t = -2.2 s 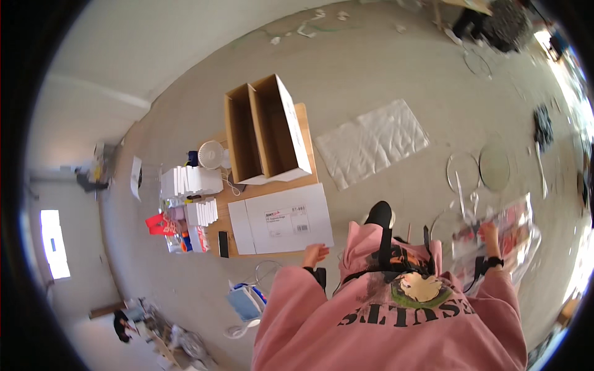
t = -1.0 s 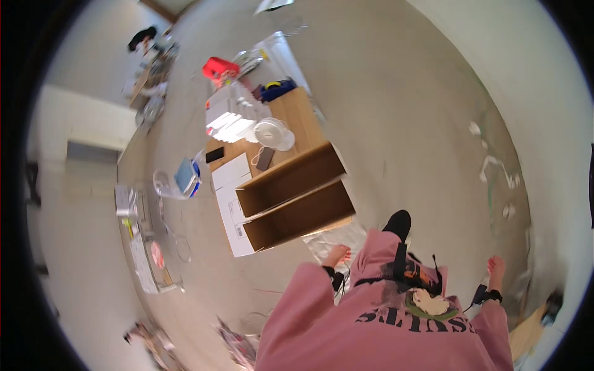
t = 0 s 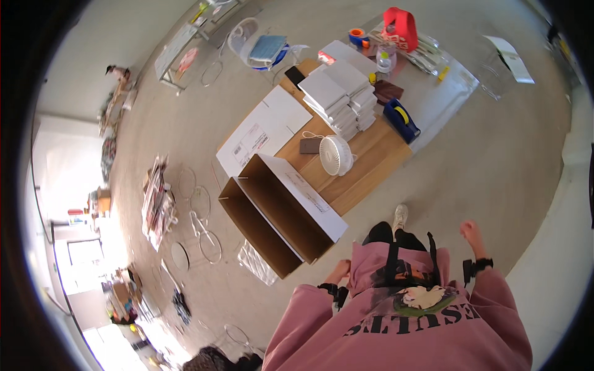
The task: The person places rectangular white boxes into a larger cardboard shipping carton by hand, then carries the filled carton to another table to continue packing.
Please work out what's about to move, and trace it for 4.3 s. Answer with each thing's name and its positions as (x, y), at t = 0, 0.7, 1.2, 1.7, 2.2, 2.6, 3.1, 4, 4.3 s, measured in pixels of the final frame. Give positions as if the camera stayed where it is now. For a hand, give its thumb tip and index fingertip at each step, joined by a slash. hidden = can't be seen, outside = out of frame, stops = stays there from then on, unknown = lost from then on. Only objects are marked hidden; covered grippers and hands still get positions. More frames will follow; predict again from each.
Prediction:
stack of white boxes: (323, 91) (323, 91) (323, 91) (325, 94) (329, 87) (342, 99) (365, 170) (287, 231) (294, 227)
stack of white boxes: (348, 79) (348, 79) (348, 79) (347, 78) (357, 76) (372, 80) (365, 105) (255, 216) (264, 213)
left hand: (354, 264)/(353, 267) (328, 131)/(320, 130) (328, 108)/(325, 114) (331, 107)/(324, 119) (333, 100)/(328, 110) (359, 117)/(341, 120) (404, 199)/(369, 189) (307, 222)/(302, 227) (312, 216)/(306, 226)
right hand: (461, 225)/(461, 226) (385, 85)/(384, 81) (349, 81)/(354, 82) (350, 82)/(354, 83) (359, 81)/(364, 79) (382, 94)/(379, 86) (398, 131)/(364, 103) (275, 205)/(262, 204) (285, 203)/(271, 204)

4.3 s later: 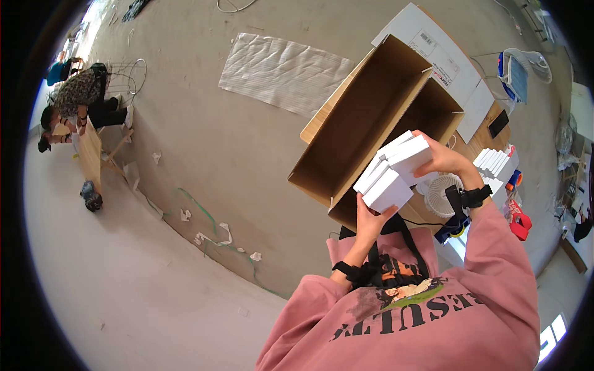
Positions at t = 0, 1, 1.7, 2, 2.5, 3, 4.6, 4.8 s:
stack of white boxes: (383, 188) (375, 179) (372, 183) (369, 180) (374, 176) (370, 178) (350, 197) (354, 198)
stack of white boxes: (408, 156) (430, 147) (440, 147) (435, 144) (441, 142) stops
left hand: (397, 207)/(374, 187) (383, 199)/(362, 181) (371, 192)/(370, 186) (368, 192)/(364, 184) (379, 185)/(373, 177) (390, 167)/(386, 156) (349, 196)/(355, 185) (350, 199)/(357, 187)
right hand: (418, 178)/(405, 141) (436, 163)/(429, 142) (446, 162)/(439, 149) (443, 160)/(437, 151) (446, 158)/(438, 147) (444, 164)/(436, 145) (440, 159)/(432, 139) (441, 161)/(433, 141)

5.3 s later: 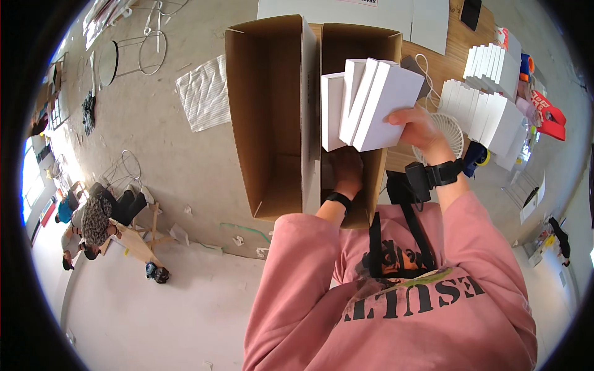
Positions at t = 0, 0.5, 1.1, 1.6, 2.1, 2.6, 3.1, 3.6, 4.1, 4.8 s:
stack of white boxes: (371, 105) (373, 103) (410, 191) (418, 251) (414, 261) (356, 211) (346, 189) (355, 184) (347, 176) (348, 179)
left hand: (355, 161)/(350, 150) (349, 168)/(347, 157) (374, 197)/(378, 178) (373, 255)/(376, 229) (399, 300)/(386, 239) (347, 231)/(336, 224) (327, 205)/(326, 204) (323, 198)/(322, 199) stops
right hand: (390, 119)/(372, 95) (394, 116)/(375, 98) (427, 209)/(414, 164) (427, 278)/(435, 223) (421, 286)/(424, 227) (375, 232)/(353, 176) (365, 203)/(341, 166) (365, 198)/(347, 161) (349, 184)/(342, 165) (347, 187)/(335, 158)

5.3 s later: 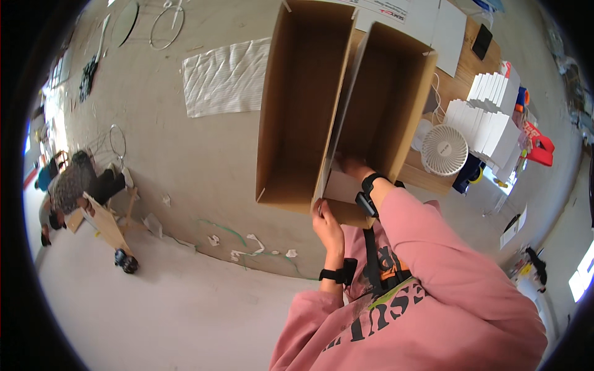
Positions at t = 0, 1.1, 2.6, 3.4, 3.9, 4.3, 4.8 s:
open cardboard shipping carton: (374, 122) (342, 120) (390, 127) stops
stack of white boxes: hidden (503, 158) (496, 154) (527, 200) (504, 217) (397, 177) (358, 188)
left hand: (325, 201)/(325, 200) (311, 201)/(308, 204) (483, 149)/(474, 135) (491, 156)/(481, 145) (460, 193)/(459, 184) (336, 215)/(331, 207) (329, 210)/(325, 196)
right hand: (337, 156)/(338, 155) (339, 163)/(334, 160) (493, 161)/(496, 154) (520, 213)/(528, 193) (502, 236)/(507, 199) (405, 197)/(404, 155) (375, 200)/(366, 171)

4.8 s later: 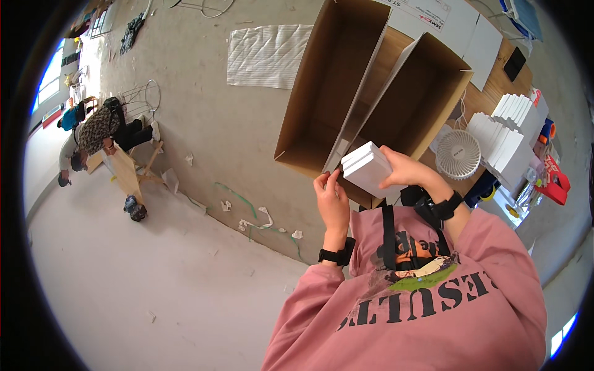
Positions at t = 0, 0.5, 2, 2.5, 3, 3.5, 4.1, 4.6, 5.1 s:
open cardboard shipping carton: (404, 116) (406, 123) (402, 119) (414, 118) (408, 118) (412, 116) (414, 123) (418, 117) (416, 115)
stack of white boxes: (368, 169) (367, 170) (389, 128) (382, 144) (374, 134) (378, 133) (373, 140) (385, 122) (389, 120)
left hand: (338, 185)/(338, 171) (335, 185)/(336, 170) (334, 187)/(335, 174) (340, 189)/(343, 177) (339, 190)/(338, 177) (363, 183)/(367, 168) (366, 174)/(371, 161) (361, 182)/(371, 172) (333, 180)/(331, 175)
right hand: (382, 184)/(379, 157) (373, 182)/(376, 168) (388, 132)/(394, 117) (378, 131)/(378, 128) (379, 140)/(377, 135) (391, 122)/(386, 120) (372, 139)/(374, 129) (377, 114)/(377, 110) (351, 147)/(350, 150)

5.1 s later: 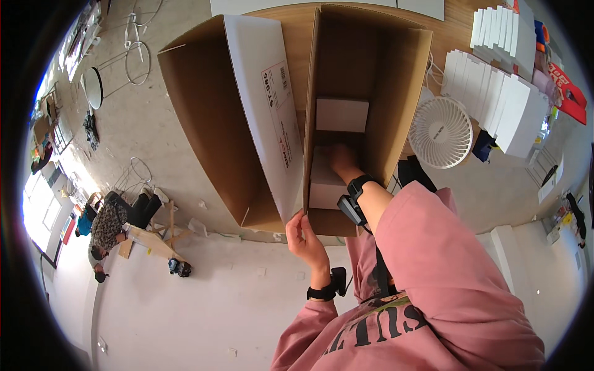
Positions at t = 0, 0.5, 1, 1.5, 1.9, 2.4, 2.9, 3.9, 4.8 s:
open cardboard shipping carton: (358, 119) (362, 117) (365, 115) (360, 118) (357, 118) (358, 119) (357, 118) (360, 121) (355, 130)
single flat white box: hidden hidden hidden hidden hidden hidden hidden (343, 111) (346, 162)
left hand: (305, 219)/(302, 214) (304, 218)/(303, 213) (307, 215)/(305, 210) (305, 216)/(305, 211) (304, 215)/(301, 211) (304, 215)/(301, 211) (303, 215)/(301, 211) (307, 211)/(306, 207) (306, 206)/(305, 201)
right hand: (323, 151)/(325, 153) (326, 151)/(322, 151) (330, 148)/(327, 149) (323, 152)/(321, 154) (323, 156)/(319, 160) (324, 158)/(316, 164) (329, 166)/(320, 173) (343, 119)/(337, 104) (347, 160)/(348, 139)

